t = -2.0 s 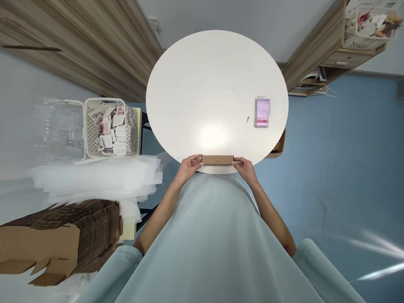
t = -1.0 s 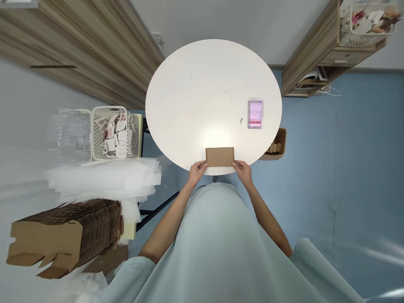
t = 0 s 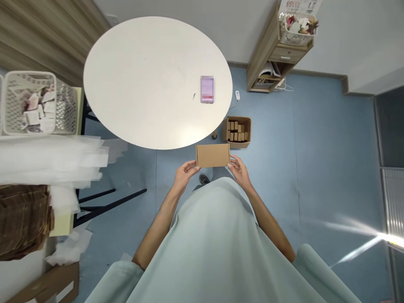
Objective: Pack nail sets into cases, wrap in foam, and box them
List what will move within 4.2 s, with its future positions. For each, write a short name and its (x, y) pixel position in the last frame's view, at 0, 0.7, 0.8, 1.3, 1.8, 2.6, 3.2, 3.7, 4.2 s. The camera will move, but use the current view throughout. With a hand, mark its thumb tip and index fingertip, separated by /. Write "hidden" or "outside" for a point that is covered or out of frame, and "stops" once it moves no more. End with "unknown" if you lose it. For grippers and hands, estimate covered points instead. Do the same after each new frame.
small brown cardboard box: (213, 155) (264, 127) (266, 125) (257, 120) (248, 121) (241, 135) (245, 131) (245, 131) hidden
left hand: (200, 167)/(198, 162) (258, 130)/(251, 132) (259, 126)/(253, 129) (251, 124)/(247, 125) (246, 123)/(245, 123) (238, 124)/(238, 124) (257, 108)/(253, 112) (276, 93)/(268, 96) (245, 103)/(242, 107)
right hand: (228, 165)/(229, 155) (279, 132)/(276, 132) (279, 129)/(277, 129) (264, 121)/(265, 122) (249, 124)/(249, 123) (240, 132)/(239, 133) (258, 122)/(255, 121) (282, 100)/(276, 99) (263, 102)/(256, 102)

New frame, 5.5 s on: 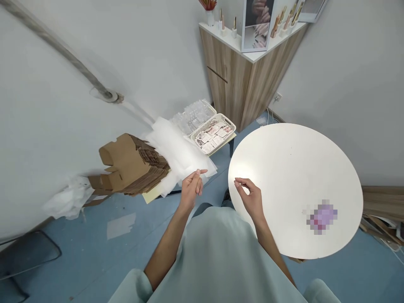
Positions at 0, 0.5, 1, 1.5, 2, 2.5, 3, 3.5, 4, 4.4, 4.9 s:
card of pink press-on nails: hidden hidden hidden (206, 126) (224, 146) (262, 190) (268, 199) (258, 198) (256, 188) (256, 183) (263, 179)
left hand: (200, 169)/(206, 173) (195, 139)/(197, 136) (206, 130)/(207, 132) (205, 128)/(206, 131) (220, 141)/(219, 144) (260, 184)/(256, 180) (268, 194)/(265, 187) (258, 192)/(265, 190) (258, 189)/(262, 179) (256, 188)/(257, 177) (252, 184)/(256, 168)
right hand: (237, 183)/(233, 181) (229, 158)/(229, 158) (213, 159)/(215, 160) (211, 159)/(213, 159) (232, 168)/(232, 166) (268, 202)/(262, 203) (273, 213)/(266, 213) (264, 209)/(254, 210) (253, 197)/(253, 198) (257, 194)/(252, 194) (266, 190)/(261, 194)

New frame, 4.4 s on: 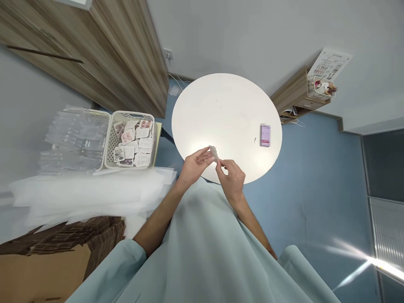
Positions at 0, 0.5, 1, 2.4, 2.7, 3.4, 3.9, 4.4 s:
card of pink press-on nails: (213, 154) (216, 146) (218, 151) (218, 156) (216, 156) (216, 160) (215, 159) (219, 159)
left hand: (216, 158)/(211, 147) (211, 159)/(203, 142) (212, 155)/(209, 147) (213, 162)/(208, 154) (211, 163)/(206, 157) (208, 162)/(204, 156) (208, 152)/(206, 147) (211, 162)/(205, 154)
right hand: (221, 161)/(218, 164) (224, 153)/(223, 158) (225, 154)/(223, 159) (225, 161)/(224, 165) (222, 163)/(221, 166) (224, 158)/(222, 159) (218, 170)/(217, 168) (224, 161)/(224, 161)

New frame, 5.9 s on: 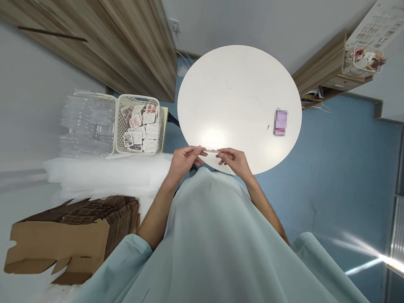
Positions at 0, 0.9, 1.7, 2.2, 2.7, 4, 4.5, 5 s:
card of pink press-on nails: (211, 151) (202, 149) stops
clear plastic hinged case: hidden hidden hidden hidden hidden (139, 138) (215, 146) (233, 150)
left hand: (203, 147)/(205, 152) (197, 152)/(196, 148) (125, 148)/(123, 142) (93, 156)/(79, 148) (101, 154)/(88, 145) (122, 138)/(137, 138) (210, 144)/(212, 145) (230, 148)/(227, 144)
right hand: (219, 154)/(217, 152) (208, 149)/(208, 144) (161, 140)/(165, 137) (131, 142)/(135, 140) (133, 145)/(139, 142) (165, 146)/(168, 141) (224, 144)/(224, 140) (227, 159)/(231, 143)

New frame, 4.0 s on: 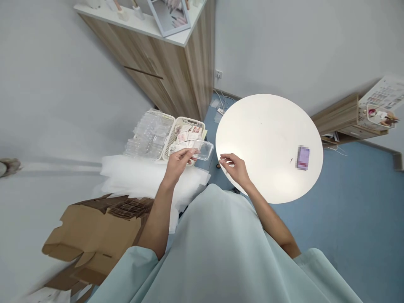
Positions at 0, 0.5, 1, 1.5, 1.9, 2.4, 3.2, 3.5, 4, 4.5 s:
card of pink press-on nails: (233, 167) (233, 167) (233, 167) (233, 167) (233, 167) (233, 167) (233, 167) (232, 168) (242, 167) (267, 167)
clear plastic hinged case: (202, 151) (256, 167) (269, 173) (259, 178) (254, 179) (259, 175) (236, 168) (216, 169) (230, 168) (254, 168)
left hand: (195, 149)/(198, 150) (255, 165)/(252, 166) (270, 171)/(262, 167) (264, 181)/(255, 167) (258, 183)/(251, 170) (252, 177)/(253, 167) (234, 171)/(231, 164) (215, 172)/(211, 166) (228, 169)/(227, 164) (252, 166)/(251, 163)
right hand: (221, 160)/(220, 157) (264, 167)/(261, 163) (263, 181)/(267, 167) (259, 187)/(257, 173) (255, 188)/(253, 175) (270, 176)/(262, 173) (243, 161)/(240, 162) (233, 171)/(235, 164) (245, 167)/(245, 166) (273, 167)/(271, 164)

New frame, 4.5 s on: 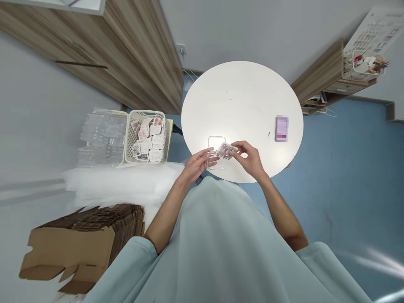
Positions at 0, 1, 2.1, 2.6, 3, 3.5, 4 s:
card of pink press-on nails: (226, 151) (224, 162) (221, 160) (222, 160) (218, 156) (203, 154) (199, 153)
clear plastic hinged case: (217, 154) (226, 154) (222, 160) (222, 160) (219, 156) (203, 154) (199, 154)
left hand: (211, 153)/(214, 149) (219, 154)/(222, 148) (211, 151)/(217, 148) (215, 155)/(218, 147) (212, 161)/(210, 154) (199, 158)/(197, 155) (196, 156)/(195, 155)
right hand: (230, 151)/(231, 146) (230, 160)/(225, 155) (229, 169)/(228, 163) (229, 166)/(229, 169) (225, 162)/(226, 167) (209, 159)/(211, 163) (205, 157)/(205, 162)

